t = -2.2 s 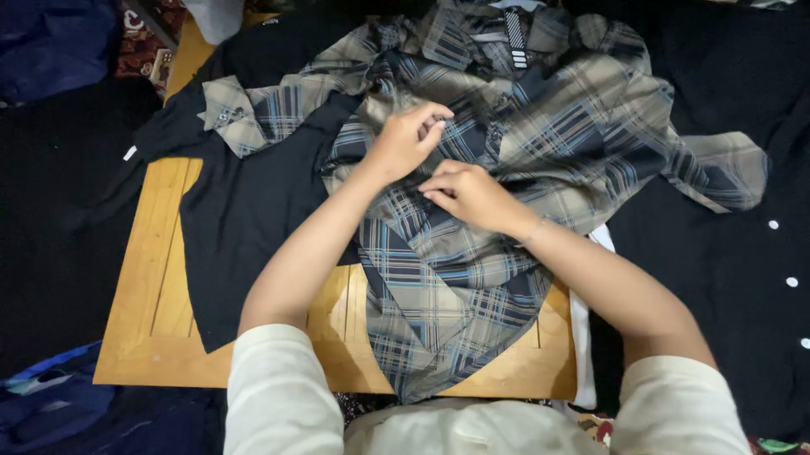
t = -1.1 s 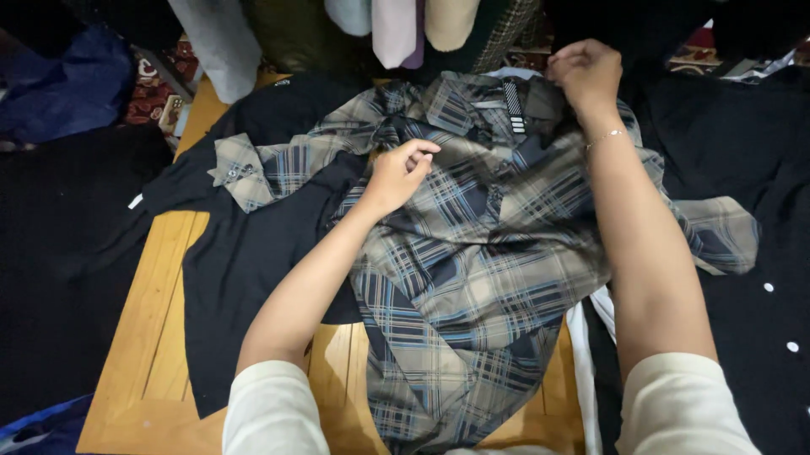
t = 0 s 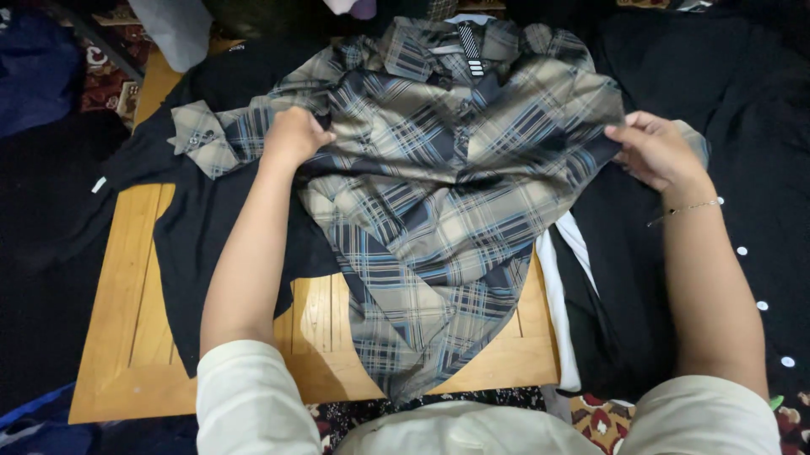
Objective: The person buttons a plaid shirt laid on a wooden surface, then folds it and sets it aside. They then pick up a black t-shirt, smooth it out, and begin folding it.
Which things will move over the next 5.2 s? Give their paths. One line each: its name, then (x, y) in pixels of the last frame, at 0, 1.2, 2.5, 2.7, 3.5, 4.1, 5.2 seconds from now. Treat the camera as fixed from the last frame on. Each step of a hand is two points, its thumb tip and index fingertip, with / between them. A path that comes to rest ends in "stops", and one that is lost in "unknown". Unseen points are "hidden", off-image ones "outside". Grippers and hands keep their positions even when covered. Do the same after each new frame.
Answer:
plaid shirt: (456, 190) (454, 211) stops
left hand: (335, 136)/(323, 144) (436, 140)/(436, 145) (454, 189)/(444, 155) (446, 189)/(443, 154) (443, 189)/(436, 152) (442, 190)/(432, 157) (449, 179)/(444, 149)
right hand: (607, 129)/(621, 128) (503, 157)/(498, 155) (456, 193)/(459, 183) (453, 194)/(459, 185) (454, 188)/(458, 184) (455, 189)/(455, 184) (454, 205)/(452, 201)

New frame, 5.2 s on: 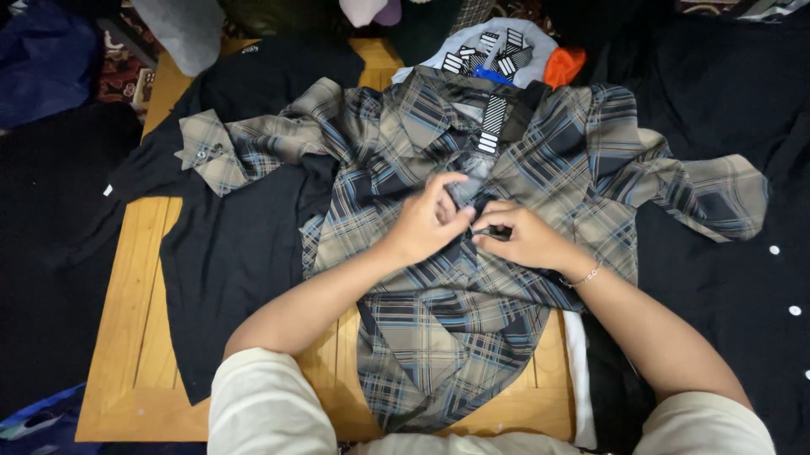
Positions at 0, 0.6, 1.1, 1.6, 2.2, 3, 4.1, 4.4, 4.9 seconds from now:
left hand: (469, 213)/(466, 180) (468, 233)/(467, 194) (461, 227)/(466, 191) (467, 229)/(474, 217) (460, 229)/(470, 214) (463, 232)/(471, 214) (464, 232)/(474, 207) (463, 238)/(471, 202) (463, 236)/(471, 199)
right hand: (472, 240)/(471, 236) (475, 238)/(478, 232) (477, 232)/(472, 228) (484, 235)/(481, 223) (482, 233)/(483, 220) (481, 236)/(482, 228) (476, 234)/(477, 228) (473, 237)/(476, 230) (468, 241)/(485, 237)

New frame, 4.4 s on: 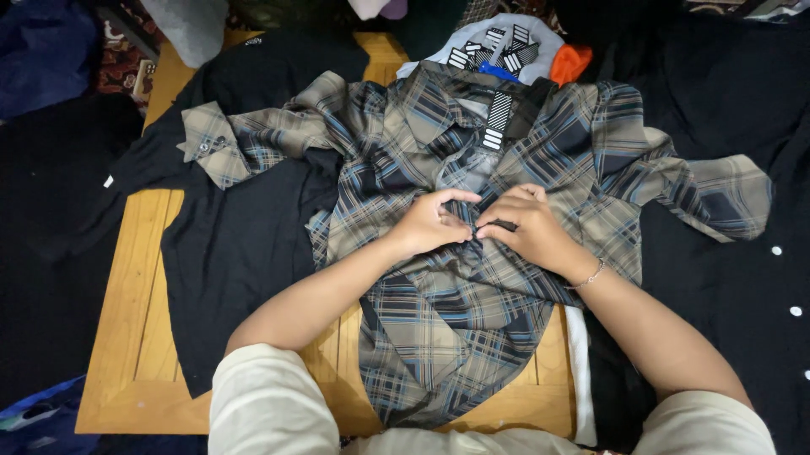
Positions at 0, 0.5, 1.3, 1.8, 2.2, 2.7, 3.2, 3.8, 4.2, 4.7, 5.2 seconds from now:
left hand: (466, 235)/(475, 199) (466, 233)/(475, 196) (465, 235)/(477, 197) (467, 213)/(472, 210) (465, 220)/(464, 184) (470, 220)/(465, 184) (459, 196)/(446, 163) (468, 209)/(445, 163) (468, 208)/(447, 168) (470, 206)/(452, 165) (469, 207)/(455, 173)
right hand: (477, 233)/(480, 227) (471, 237)/(489, 233) (486, 240)/(489, 233) (497, 212)/(495, 203) (491, 228)/(488, 216) (493, 204)/(492, 184) (490, 211)/(490, 198) (486, 214)/(486, 205) stops

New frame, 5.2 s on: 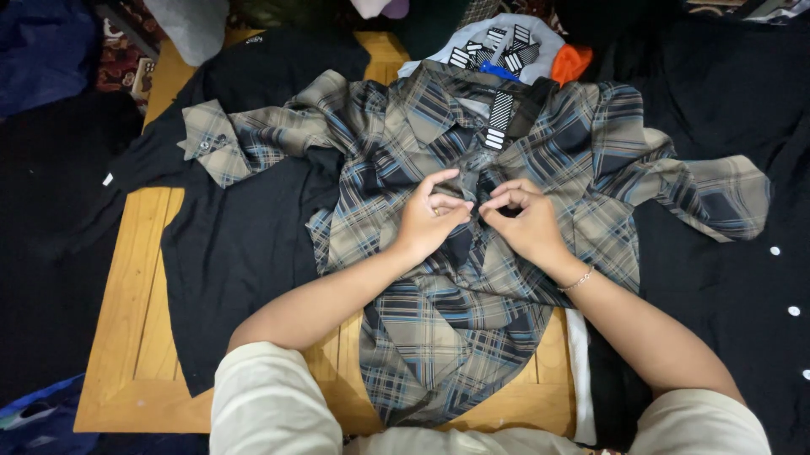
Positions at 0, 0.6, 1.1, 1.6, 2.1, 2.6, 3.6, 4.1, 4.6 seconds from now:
left hand: (469, 206)/(456, 173) (471, 215)/(458, 178) (470, 218)/(459, 183) (470, 174)/(462, 166) (455, 183)/(445, 164) (454, 179)/(466, 168) (468, 183)/(473, 163) (460, 182)/(471, 157) (473, 191)/(465, 153)
right hand: (483, 213)/(486, 203) (483, 211)/(483, 204) (482, 207)/(487, 207) (496, 180)/(494, 174) (483, 196)/(477, 187) (484, 198)/(483, 189) (480, 183)/(481, 184) stops

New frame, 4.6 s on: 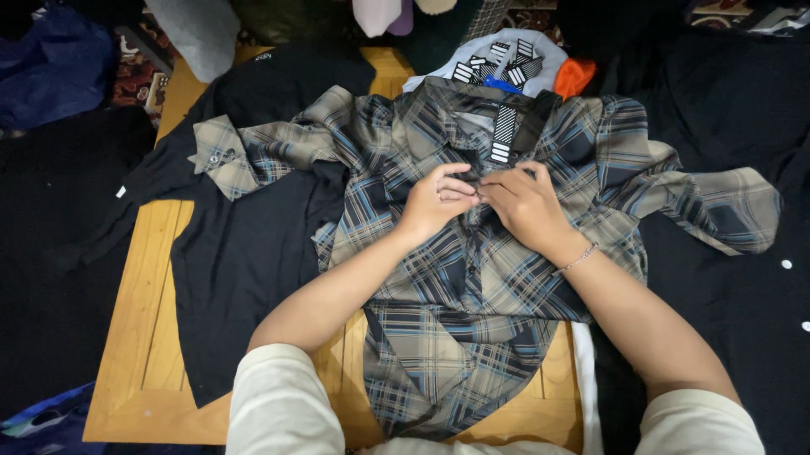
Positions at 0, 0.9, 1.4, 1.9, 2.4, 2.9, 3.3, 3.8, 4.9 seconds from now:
left hand: (475, 204)/(468, 167) (469, 206)/(473, 166) (484, 174)/(480, 152) (473, 168)/(486, 158) (488, 169)/(493, 156) (494, 172)/(488, 139) (494, 177)/(490, 143) (494, 177)/(487, 140) (498, 175)/(497, 150)
right hand: (480, 196)/(485, 193) (530, 169)/(516, 162) (519, 180)/(526, 179) (519, 176)/(523, 178) (507, 182)/(504, 183) (509, 187)/(502, 177) (506, 185)/(501, 179) (502, 173)/(503, 169) (500, 169)/(505, 170)

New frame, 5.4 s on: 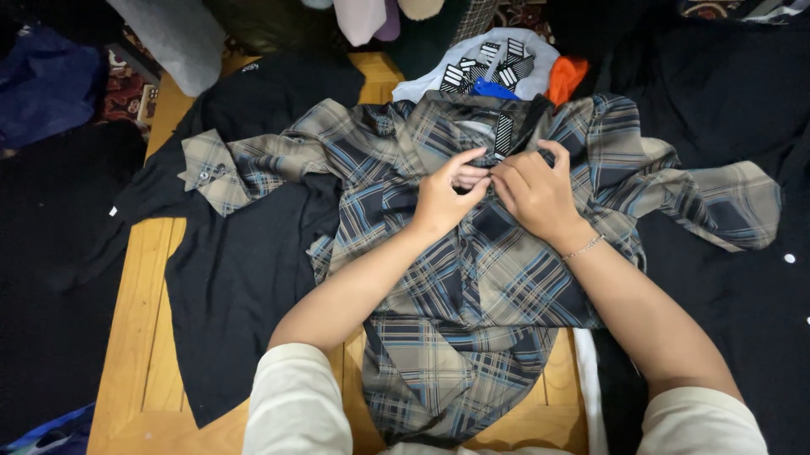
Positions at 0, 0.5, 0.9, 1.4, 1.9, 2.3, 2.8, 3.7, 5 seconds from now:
left hand: (488, 181)/(486, 150) (475, 190)/(490, 154) (473, 174)/(479, 165) (469, 167)/(469, 154) (478, 167)/(479, 152) (475, 167)/(478, 148) (475, 169)/(471, 159) (477, 173)/(467, 141) (473, 167)/(468, 154)
right hand: (493, 175)/(497, 172) (510, 163)/(512, 157) (519, 169)/(520, 158) (547, 142)/(543, 146) (558, 137)/(549, 136) (550, 135)/(536, 135) (474, 156)/(483, 141) (480, 160)/(487, 153) (484, 162)/(500, 169)

